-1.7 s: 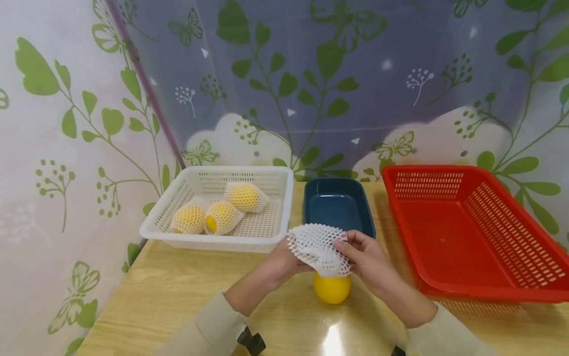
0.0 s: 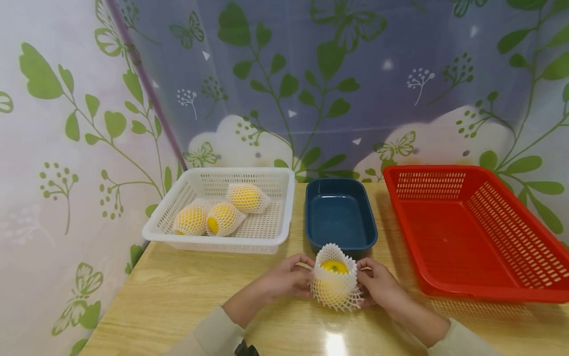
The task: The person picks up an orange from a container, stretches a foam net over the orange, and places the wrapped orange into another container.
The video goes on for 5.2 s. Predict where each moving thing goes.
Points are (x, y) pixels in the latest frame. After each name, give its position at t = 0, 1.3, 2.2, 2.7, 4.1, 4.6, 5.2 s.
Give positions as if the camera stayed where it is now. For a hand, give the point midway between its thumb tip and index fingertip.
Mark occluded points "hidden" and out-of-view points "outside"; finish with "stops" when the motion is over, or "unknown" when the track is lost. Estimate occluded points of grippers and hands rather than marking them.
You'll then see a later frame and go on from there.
orange: (334, 283) (328, 256) (327, 241) stops
white foam net: (335, 281) (327, 253) (325, 236) (325, 236) (330, 239) stops
left hand: (314, 265) (312, 242) (316, 224) stops
right hand: (350, 267) (341, 243) (337, 227) (336, 227) (340, 221) (339, 221) (337, 224)

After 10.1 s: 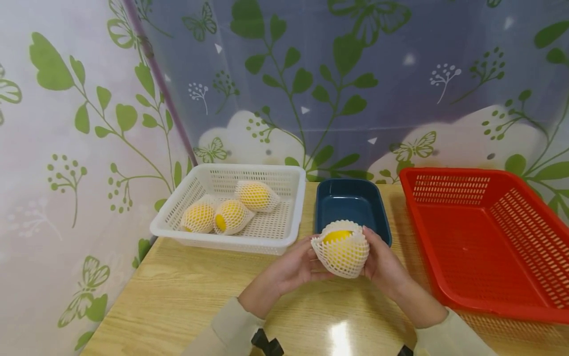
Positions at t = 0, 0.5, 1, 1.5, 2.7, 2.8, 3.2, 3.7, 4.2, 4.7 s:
orange: (342, 249) (339, 247) (339, 256) (338, 255) (339, 246) (337, 244) (336, 242) (333, 246) (335, 251) (337, 260)
left hand: (326, 235) (324, 230) (324, 232) (323, 231) (318, 225) (315, 223) (324, 230) (323, 231) (323, 234) (332, 243)
right hand: (353, 226) (352, 227) (352, 235) (349, 235) (349, 228) (348, 229) (347, 229) (347, 233) (348, 230) (343, 241)

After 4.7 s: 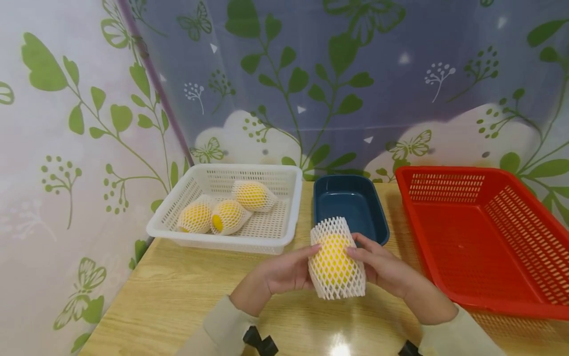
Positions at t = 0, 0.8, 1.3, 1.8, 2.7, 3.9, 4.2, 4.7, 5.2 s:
orange: (333, 259) (332, 264) (331, 266) (333, 259) (331, 266) (326, 258) (322, 255) (285, 224) (243, 202)
white foam net: (336, 259) (334, 263) (332, 265) (334, 258) (333, 265) (328, 257) (325, 253) (286, 223) (244, 200)
left hand: (328, 242) (320, 251) (318, 254) (325, 245) (325, 243) (318, 243) (317, 237) (280, 208) (239, 190)
right hand: (340, 240) (338, 245) (335, 247) (338, 241) (338, 245) (336, 240) (343, 233) (321, 224) (288, 215)

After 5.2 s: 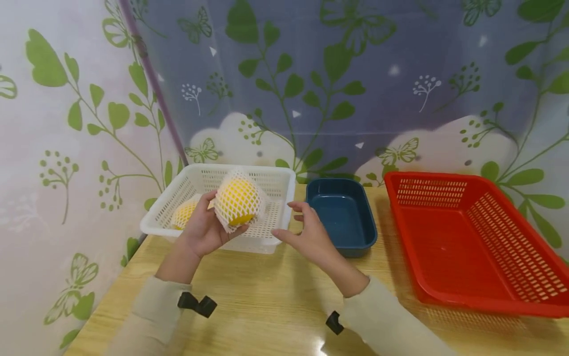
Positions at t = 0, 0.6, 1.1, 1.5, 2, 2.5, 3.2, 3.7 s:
orange: (238, 201) (221, 194) (231, 201) (243, 205) (251, 216) (257, 220) stops
white foam net: (239, 200) (221, 193) (233, 200) (247, 203) (253, 216) (260, 220) stops
left hand: (235, 189) (221, 185) (233, 193) (247, 201) (255, 212) (261, 217) (265, 219) (264, 206)
right hand: (282, 214) (268, 214) (274, 215) stops

